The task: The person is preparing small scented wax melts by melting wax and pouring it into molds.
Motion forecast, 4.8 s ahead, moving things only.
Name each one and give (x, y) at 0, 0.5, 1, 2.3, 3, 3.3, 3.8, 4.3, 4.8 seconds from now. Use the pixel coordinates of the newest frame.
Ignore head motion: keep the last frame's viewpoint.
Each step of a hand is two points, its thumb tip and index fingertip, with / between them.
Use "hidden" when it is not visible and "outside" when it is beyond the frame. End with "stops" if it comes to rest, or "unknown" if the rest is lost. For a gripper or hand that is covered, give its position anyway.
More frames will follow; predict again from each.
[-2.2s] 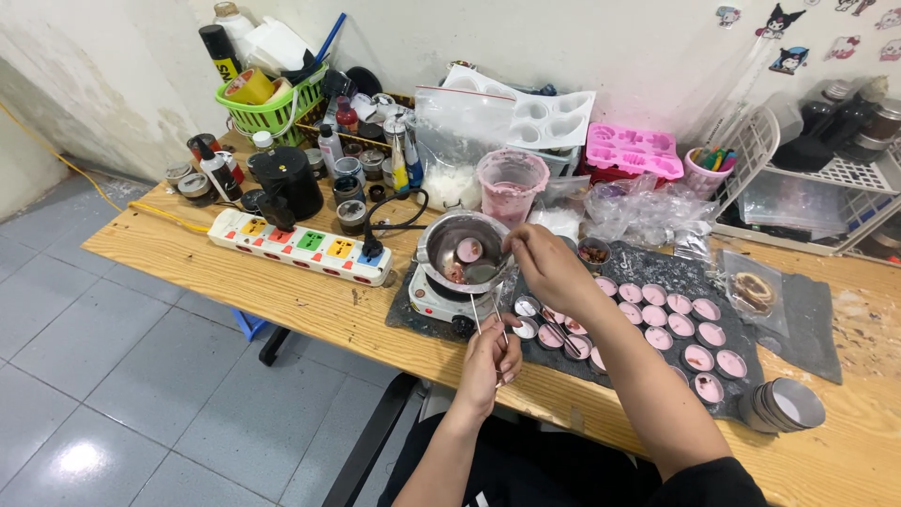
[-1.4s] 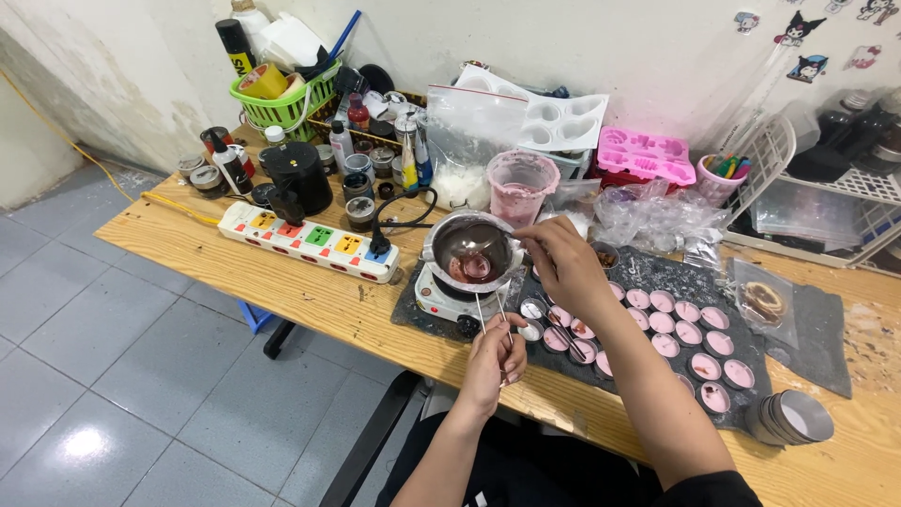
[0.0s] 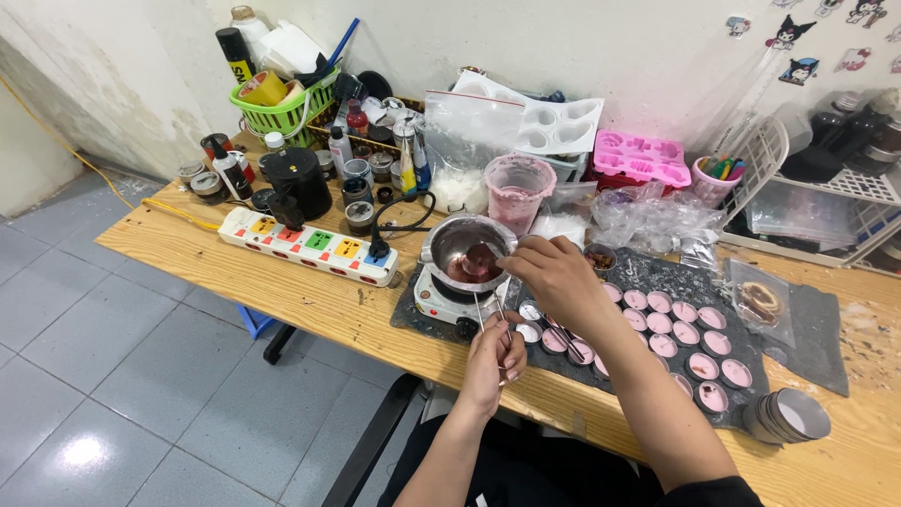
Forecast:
left hand: (502, 323)/(521, 324) (505, 327)/(525, 324) (484, 313)/(515, 318) (481, 313)/(520, 321) (486, 317)/(527, 327) (486, 318)/(527, 329) (485, 319)/(529, 331) (484, 316)/(518, 321) (499, 324)/(520, 324)

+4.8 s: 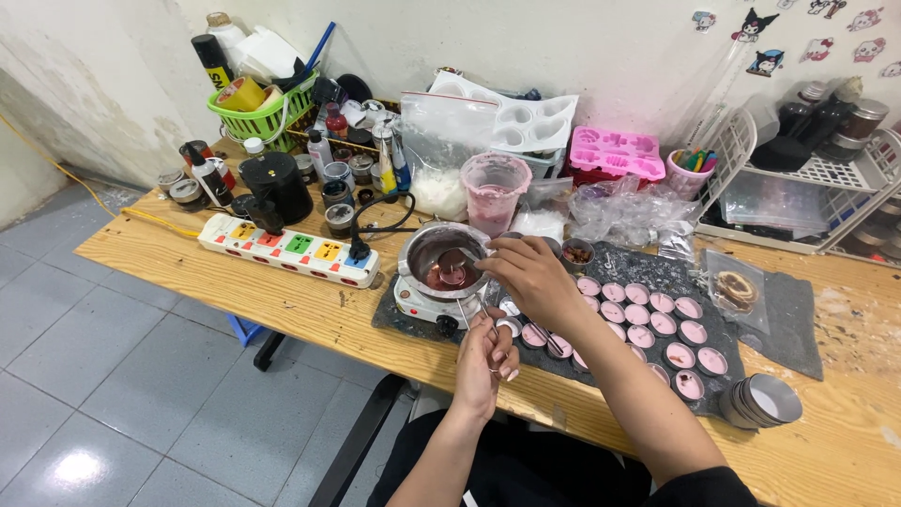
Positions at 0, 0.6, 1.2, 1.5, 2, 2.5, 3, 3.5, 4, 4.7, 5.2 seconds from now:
metal spoon: (466, 258) (472, 264) (476, 254) (471, 261) (475, 248) (463, 269) (457, 258) (472, 268) (485, 263) stops
metal tweezers: (546, 337) (546, 337) (546, 337) (546, 337) (546, 337) (546, 337) (546, 337) (546, 337) (546, 337) (546, 337) (535, 318)
right hand: (495, 278)/(482, 265) (502, 279)/(487, 267) (497, 274)/(481, 263) (491, 275)/(478, 264) (504, 273)/(486, 256) (493, 306)/(473, 272) (476, 263)/(465, 257) (504, 298)/(485, 281) (515, 280)/(508, 268) (510, 308)/(498, 259) (530, 327)/(549, 322)

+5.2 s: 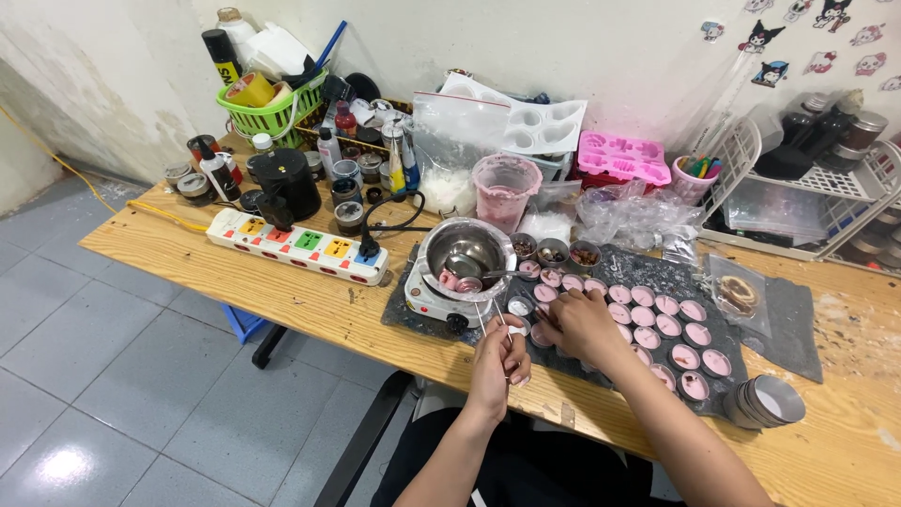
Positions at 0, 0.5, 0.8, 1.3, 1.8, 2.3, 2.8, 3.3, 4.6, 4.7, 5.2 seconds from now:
metal tweezers: (546, 320) (497, 272) (485, 272) (513, 280) (531, 286) (534, 287) (533, 287) (534, 287) (562, 274) stops
small metal tealight cup: (469, 284) (469, 284) (467, 284) (482, 279) (500, 276) (506, 277) (504, 276) (507, 276) (547, 283) stops
right hand: (541, 329)/(559, 324) (511, 266)/(517, 254) (497, 269)/(509, 266) (531, 300)/(531, 291) (551, 302)/(554, 297) (550, 303)/(553, 296) (550, 302)/(554, 295) (549, 302)/(554, 295) (570, 281)/(576, 279) stops

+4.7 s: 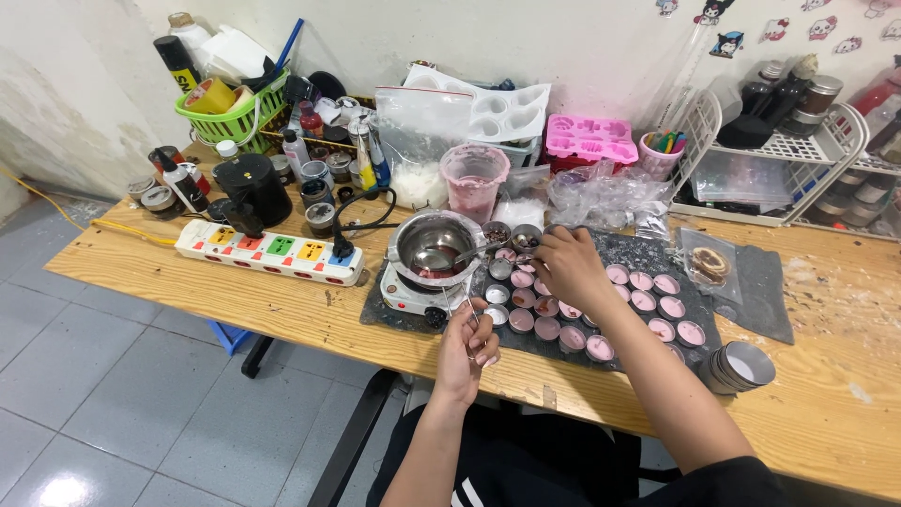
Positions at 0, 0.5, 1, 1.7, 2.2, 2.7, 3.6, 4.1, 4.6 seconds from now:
metal spoon: (472, 252) (472, 252) (472, 252) (472, 252) (472, 252) (472, 252) (472, 252) (454, 238) (453, 242)
metal tweezers: (521, 259) (523, 260) (526, 262) (520, 250) (525, 256) (522, 253) (524, 285) (526, 308) (526, 308)
tealight cup with pink wax: hidden hidden hidden (521, 280) (521, 280) (521, 280) (521, 279) (442, 259) (416, 254)
right hand: (533, 266)/(538, 262) (535, 266)/(541, 262) (532, 270)/(536, 266) (519, 262)/(530, 266) (522, 259)/(532, 260) (527, 269)/(536, 270) (512, 289)/(522, 274) (465, 231)/(458, 223) (473, 250)/(466, 242)

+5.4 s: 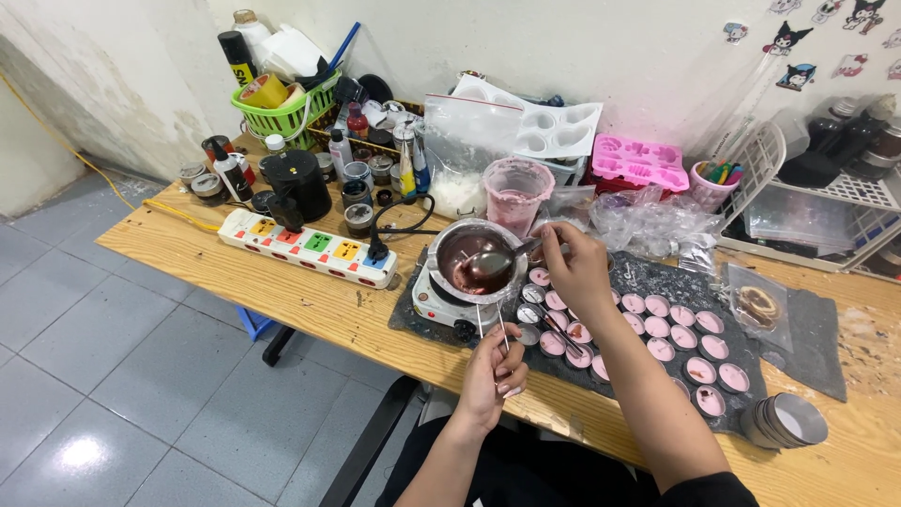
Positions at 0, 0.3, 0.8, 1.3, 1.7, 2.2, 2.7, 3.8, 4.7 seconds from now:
metal spoon: (507, 256) (511, 245) (507, 253) (503, 257) (493, 260) (495, 258) (489, 262) (483, 260) (484, 252)
tealight cup with pink wax: (467, 273) (477, 271) (475, 284) (486, 278) (480, 267) (484, 264) (480, 269) (482, 277) (472, 254)
right hand: (544, 231)/(535, 236) (538, 240)/(536, 235) (531, 239)/(529, 237) (523, 262)/(519, 255) (508, 276)/(504, 265) (513, 266)/(512, 259) (510, 285)/(500, 271) (502, 264)/(497, 256) (504, 263)/(500, 253)

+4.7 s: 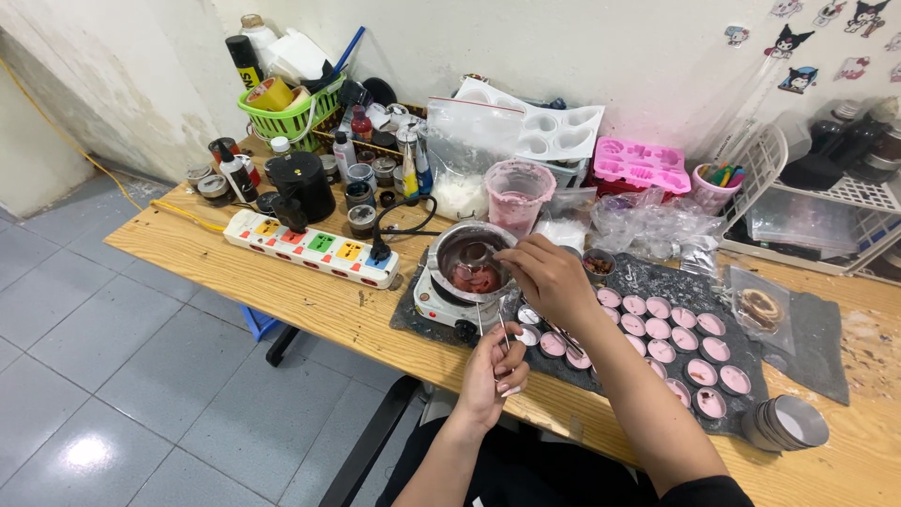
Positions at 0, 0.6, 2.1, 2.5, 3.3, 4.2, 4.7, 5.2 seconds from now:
metal spoon: (486, 253) (498, 259) (490, 256) (493, 254) (486, 263) (502, 278) (510, 284) (510, 284)
metal tweezers: (569, 345) (569, 345) (569, 345) (569, 345) (569, 345) (569, 345) (566, 333) (546, 296)
tealight cup with pink wax: (474, 255) (470, 260) (480, 262) (482, 270) stops
right hand: (506, 264)/(502, 254) (508, 260)/(510, 256) (506, 264)/(505, 257) (512, 261)/(510, 254) (499, 272)/(499, 262) (518, 276)/(522, 272) (563, 317)/(577, 313) (557, 319)/(573, 314)

